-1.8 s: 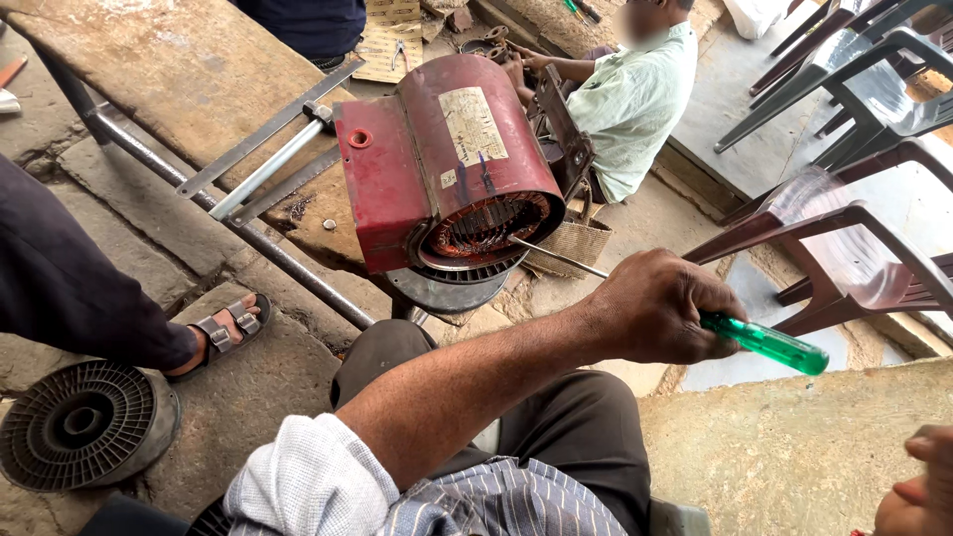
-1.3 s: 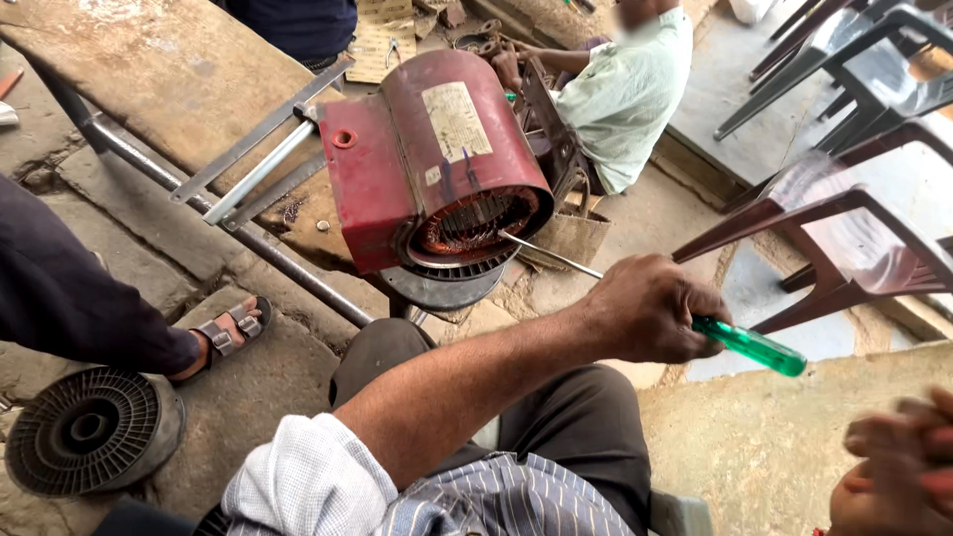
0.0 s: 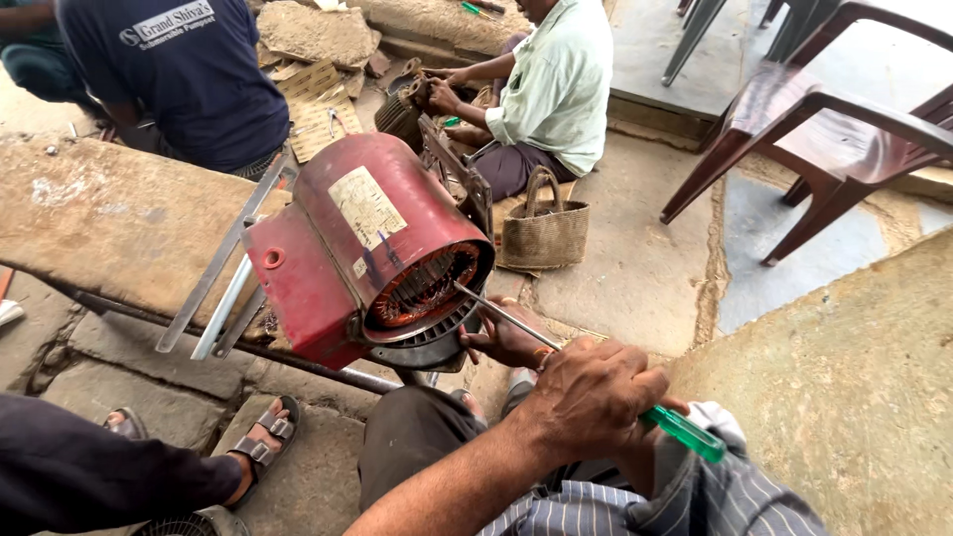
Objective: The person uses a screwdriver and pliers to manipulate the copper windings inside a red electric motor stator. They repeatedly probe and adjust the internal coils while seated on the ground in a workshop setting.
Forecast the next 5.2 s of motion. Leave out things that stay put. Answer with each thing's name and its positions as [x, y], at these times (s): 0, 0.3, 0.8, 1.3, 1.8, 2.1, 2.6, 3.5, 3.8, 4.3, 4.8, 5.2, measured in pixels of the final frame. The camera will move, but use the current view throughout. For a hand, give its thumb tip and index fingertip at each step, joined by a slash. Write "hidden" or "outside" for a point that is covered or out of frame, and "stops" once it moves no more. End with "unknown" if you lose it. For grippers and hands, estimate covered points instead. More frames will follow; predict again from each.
green-handled screwdriver: [588, 369] [576, 372] [604, 364] [609, 346] [611, 349] [618, 324] [564, 333] [495, 341] [515, 383] [525, 368] [514, 340] [542, 359]
left hand: [680, 431]/[639, 398] [663, 415]/[639, 398] [596, 375]/[622, 343] [393, 136]/[336, 117] [410, 155]/[353, 113] [418, 163]/[350, 118] [405, 177]/[351, 143] [385, 168]/[336, 137] [378, 159]/[345, 135] [385, 155]/[350, 122] [382, 157]/[345, 119] [375, 153]/[345, 119]
right hand: [462, 338]/[468, 303] [605, 304]/[584, 299] [632, 402]/[646, 369] [643, 384]/[655, 353] [664, 391]/[674, 363] [660, 335]/[658, 325] [625, 319]/[631, 353] [543, 371]/[546, 365] [531, 473]/[536, 425] [555, 473]/[564, 387] [553, 340]/[562, 294] [586, 408]/[576, 372]

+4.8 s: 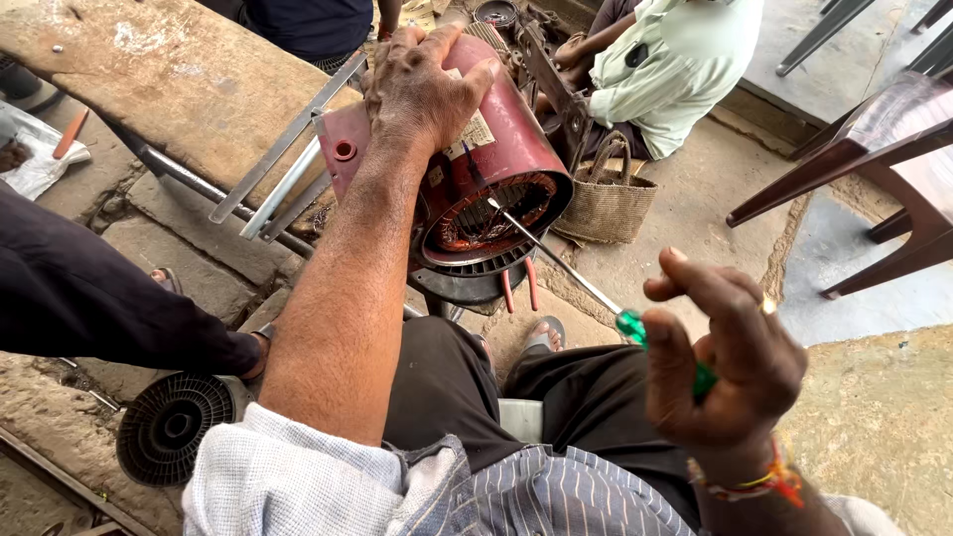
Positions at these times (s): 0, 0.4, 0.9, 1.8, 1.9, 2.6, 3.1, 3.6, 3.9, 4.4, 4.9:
green-handled screwdriver: [600, 296] [605, 327] [703, 344] [670, 346] [675, 356] [681, 326] [698, 308] [682, 293] [697, 262] [687, 174] [655, 178]
left hand: [482, 72]/[451, 21] [477, 66]/[452, 21] [536, 238]/[516, 209] [533, 238]/[523, 227] [538, 233]/[527, 224] [533, 273]/[506, 225] [527, 240]/[509, 225] [515, 230]/[504, 230] [518, 232]/[504, 238] [524, 230]/[510, 238] [519, 236]/[507, 233]
right hand: [645, 307]/[671, 259] [641, 388]/[639, 349] [760, 403]/[775, 388] [716, 398]/[724, 386] [717, 407]/[727, 395] [733, 382]/[745, 372] [765, 352]/[770, 347] [763, 332]/[760, 322] [781, 277]/[774, 278] [791, 124]/[783, 136] [746, 122]/[752, 132]

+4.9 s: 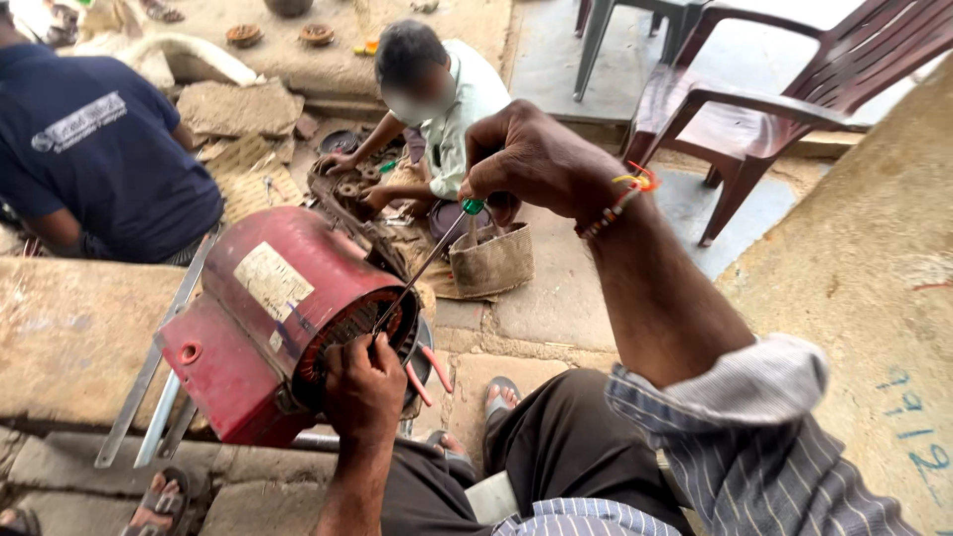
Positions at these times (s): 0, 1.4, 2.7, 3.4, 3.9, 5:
green-handled screwdriver: [435, 253] [409, 389] [478, 326] [443, 399] [393, 487] [311, 508]
red-handled pliers: [423, 366] [423, 366] [423, 366] [423, 366] [423, 366] [429, 337]
left hand: [381, 334]/[369, 336] [341, 225]/[297, 200] [340, 223]/[302, 204] [335, 220]/[302, 203] [411, 485]/[415, 437] [337, 450]/[329, 433]
right hand: [475, 186]/[486, 189] [445, 399]/[432, 373] [582, 271]/[557, 282] [566, 396]/[531, 357] outside/[390, 513] [450, 369]/[454, 350]

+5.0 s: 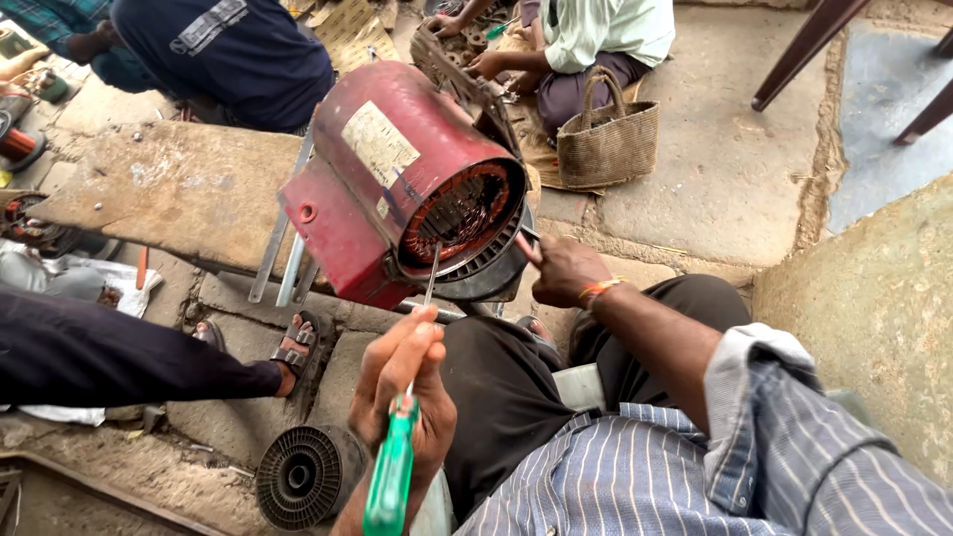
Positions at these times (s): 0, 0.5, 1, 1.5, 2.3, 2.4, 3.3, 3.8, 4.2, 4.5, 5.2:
green-handled screwdriver: [410, 387] [347, 329] [340, 304] [332, 277] [446, 381] [447, 389] [415, 418] [434, 414] [447, 409] [452, 408] [453, 349]
red-handled pliers: [527, 246] [595, 272] [308, 361] [292, 300] [587, 250] [557, 259] [502, 281] stops
left hand: [434, 340]/[427, 323] [377, 302]/[376, 287] [405, 272]/[403, 258] [409, 279]/[391, 254] [454, 347]/[447, 326] [455, 353]/[446, 330] [448, 353]/[439, 317] [450, 192]/[392, 110] [501, 145]/[446, 58] [511, 153]/[454, 62] [516, 166]/[459, 46]
right hand: [547, 279]/[552, 262] [597, 333]/[593, 313] [454, 405]/[448, 293] [423, 313]/[335, 242] [586, 301]/[614, 272] [540, 294]/[568, 243] outside/[333, 499] outside/[434, 512] outside/[449, 521] outside/[436, 518] [461, 465]/[439, 441]

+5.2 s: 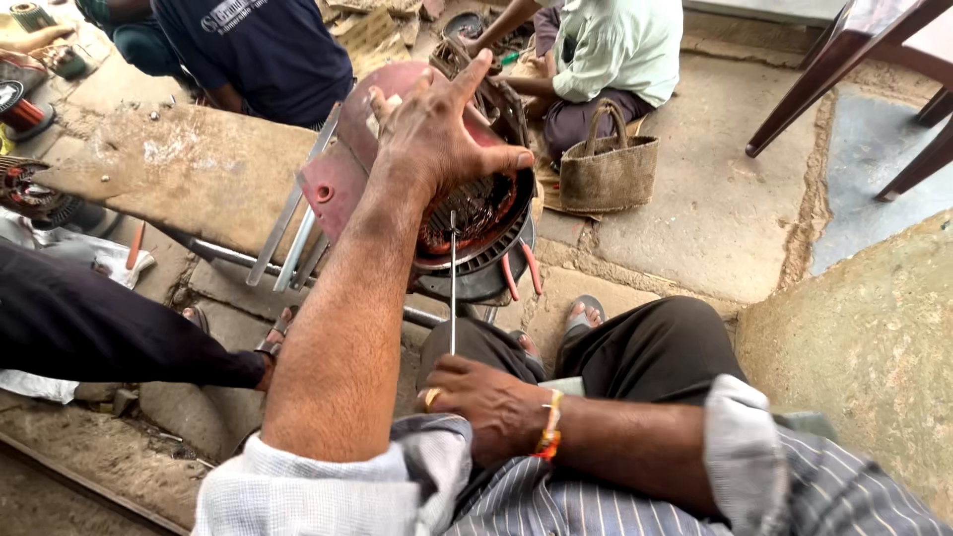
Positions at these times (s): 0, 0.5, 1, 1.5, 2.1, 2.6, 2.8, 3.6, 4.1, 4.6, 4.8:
green-handled screwdriver: [453, 335] [530, 278] [551, 329] [484, 368] [522, 346] [518, 362] [507, 352] [496, 362] [498, 369] [535, 348] [506, 372]
left hand: [529, 163]/[485, 47] [519, 166]/[480, 53] [514, 168]/[471, 60] [516, 167]/[475, 59] [512, 163]/[471, 56] [508, 167]/[465, 62] [511, 156]/[470, 58] [371, 346]/[353, 263] outside outside outside
right hand: [452, 449]/[432, 423] [519, 283]/[512, 269] [538, 349]/[538, 344] [490, 434]/[485, 407] [502, 397]/[514, 372] [511, 415]/[516, 387] [489, 425]/[515, 391] [481, 427]/[504, 398] [488, 446]/[516, 415] [499, 412]/[524, 382] [492, 431]/[514, 406]

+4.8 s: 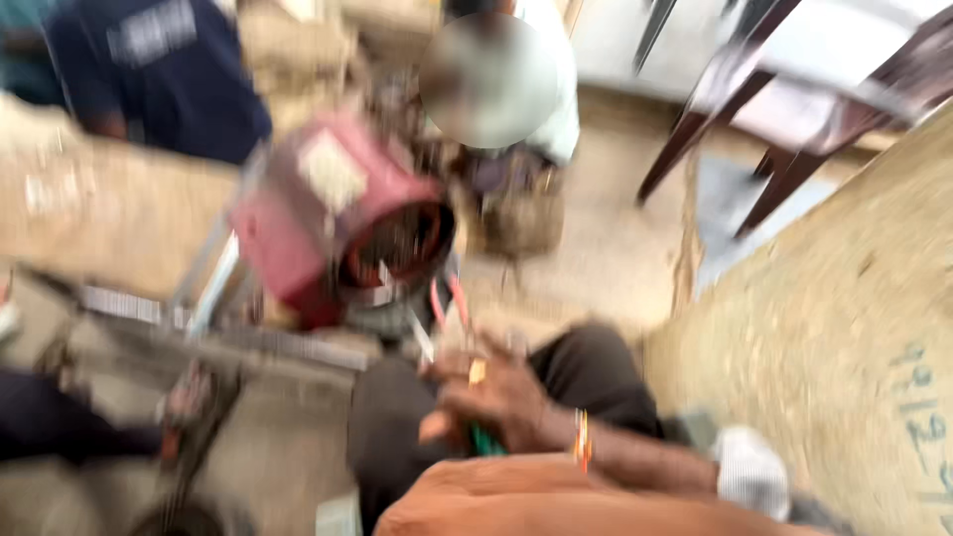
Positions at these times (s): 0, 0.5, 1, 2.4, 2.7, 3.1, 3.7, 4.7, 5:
green-handled screwdriver: [444, 375] [458, 348] [461, 351] [428, 378] [419, 386] [431, 389] [435, 346] [417, 275] [476, 302]
left hand: outside/[626, 535] [400, 298]/[392, 287] [329, 163]/[292, 146] [368, 162]/[330, 137] stops
right hand: [432, 432]/[453, 407] [440, 398]/[456, 381] [450, 396]/[459, 379] [420, 448]/[442, 422] [414, 460]/[434, 430] [430, 452]/[429, 427] [438, 419]/[442, 379] [392, 284]/[420, 304] [469, 314]/[474, 327]

